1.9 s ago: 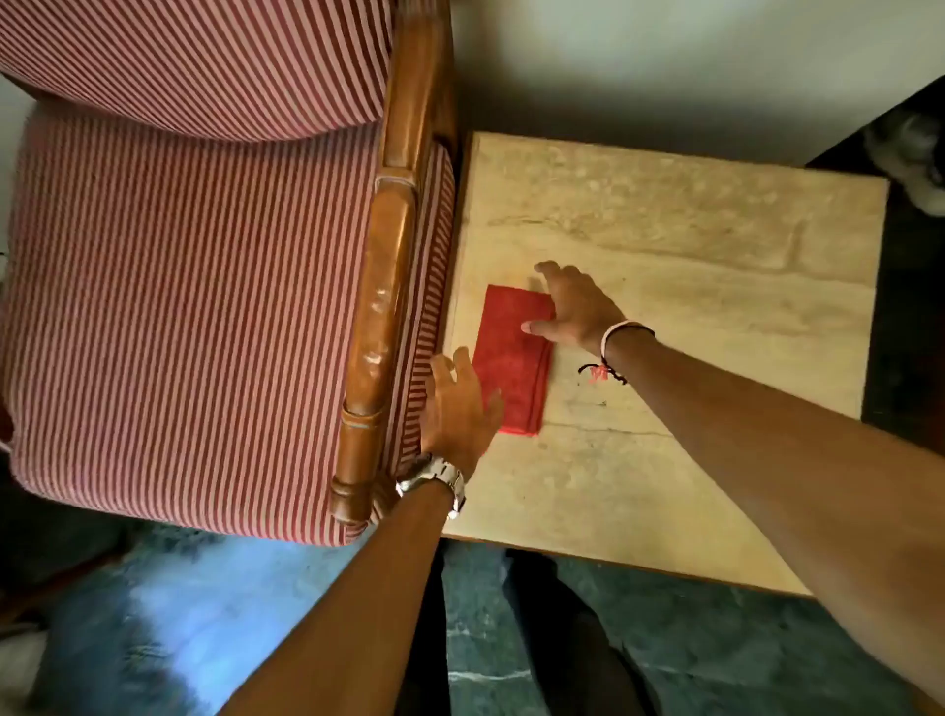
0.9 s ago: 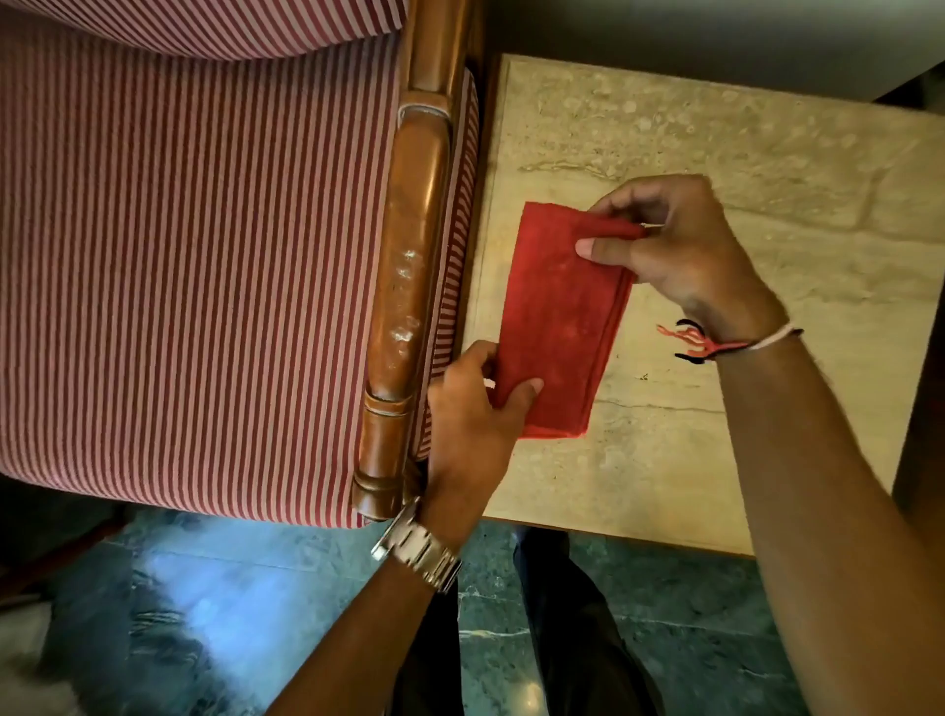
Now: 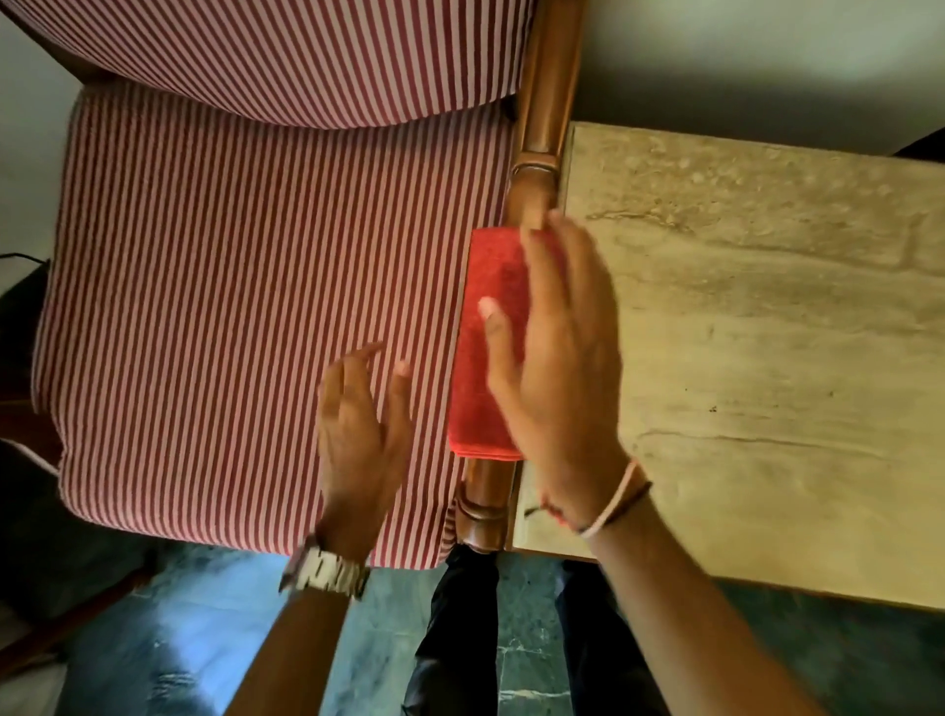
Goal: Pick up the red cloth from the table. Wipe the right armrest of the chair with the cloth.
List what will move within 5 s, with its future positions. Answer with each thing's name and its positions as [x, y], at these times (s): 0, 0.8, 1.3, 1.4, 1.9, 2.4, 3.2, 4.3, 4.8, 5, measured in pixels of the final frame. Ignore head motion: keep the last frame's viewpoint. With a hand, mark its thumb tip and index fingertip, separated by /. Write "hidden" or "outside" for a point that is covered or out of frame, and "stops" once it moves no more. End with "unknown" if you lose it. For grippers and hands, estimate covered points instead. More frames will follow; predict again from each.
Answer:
folded red cloth: [509, 343] [509, 367] [518, 330] [529, 249] [533, 218] [526, 252] [531, 235] [525, 315] [533, 259] [533, 257]
left hand: [404, 365]/[381, 340] [402, 350]/[385, 301] [402, 350]/[385, 301] [402, 351]/[384, 302] [402, 350]/[384, 301] [401, 351]/[383, 302] [398, 348]/[382, 300] [401, 352]/[383, 303] [410, 326]/[434, 333] [508, 334]/[490, 333]
right hand: [495, 293]/[542, 228] [470, 374]/[514, 318] [482, 334]/[528, 275] [493, 264]/[545, 203] [498, 236]/[546, 174] [485, 272]/[532, 201] [488, 258]/[532, 194] [472, 314]/[528, 245] [592, 204]/[612, 190] [547, 201]/[555, 198]

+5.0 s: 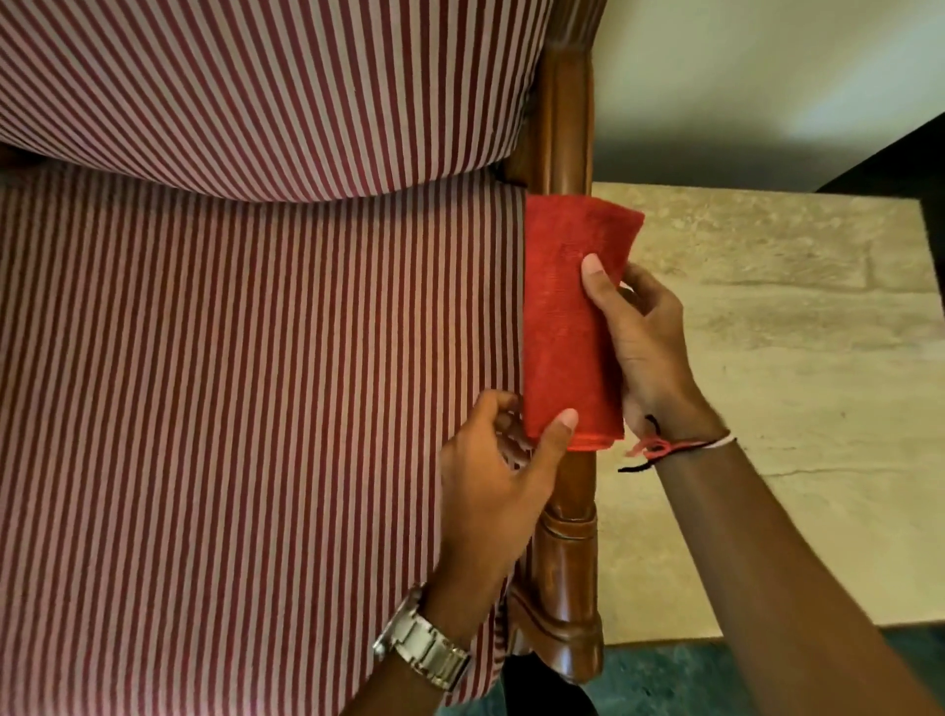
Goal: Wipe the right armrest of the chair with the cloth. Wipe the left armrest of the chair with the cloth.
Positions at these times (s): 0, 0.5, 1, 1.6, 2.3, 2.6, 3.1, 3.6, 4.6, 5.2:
folded red cloth: [574, 320] [543, 282] outside outside outside outside outside outside outside outside
left hand: [582, 411]/[546, 410] [512, 382]/[495, 367] outside outside outside outside outside outside outside outside
right hand: [589, 261]/[585, 257] [559, 185]/[584, 179] outside outside outside [55, 432]/[109, 366] [114, 444]/[158, 382] stops

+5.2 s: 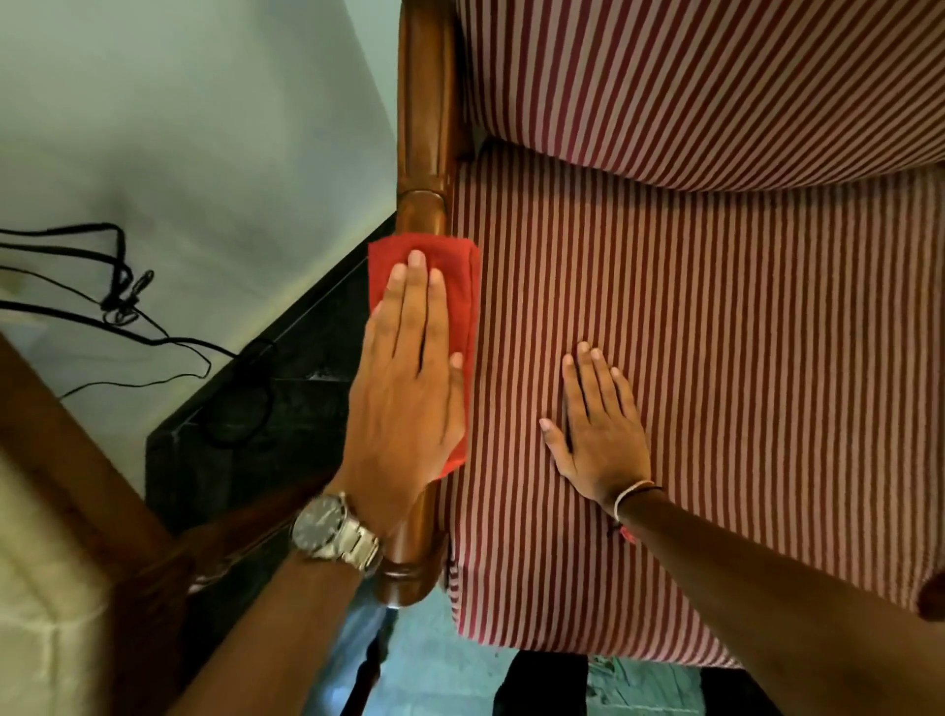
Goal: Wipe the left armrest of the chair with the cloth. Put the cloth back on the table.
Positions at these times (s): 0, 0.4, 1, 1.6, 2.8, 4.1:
folded red cloth: [419, 356] [422, 311] [421, 364] [424, 276] [567, 362] outside
left hand: [451, 355]/[423, 285] [453, 311]/[423, 237] [451, 361]/[430, 285] [456, 279]/[433, 196] [565, 432]/[548, 415] outside
right hand: [547, 413]/[575, 359] [546, 416]/[574, 360] [545, 416]/[573, 360] [543, 415]/[572, 358] [570, 287]/[571, 267] outside

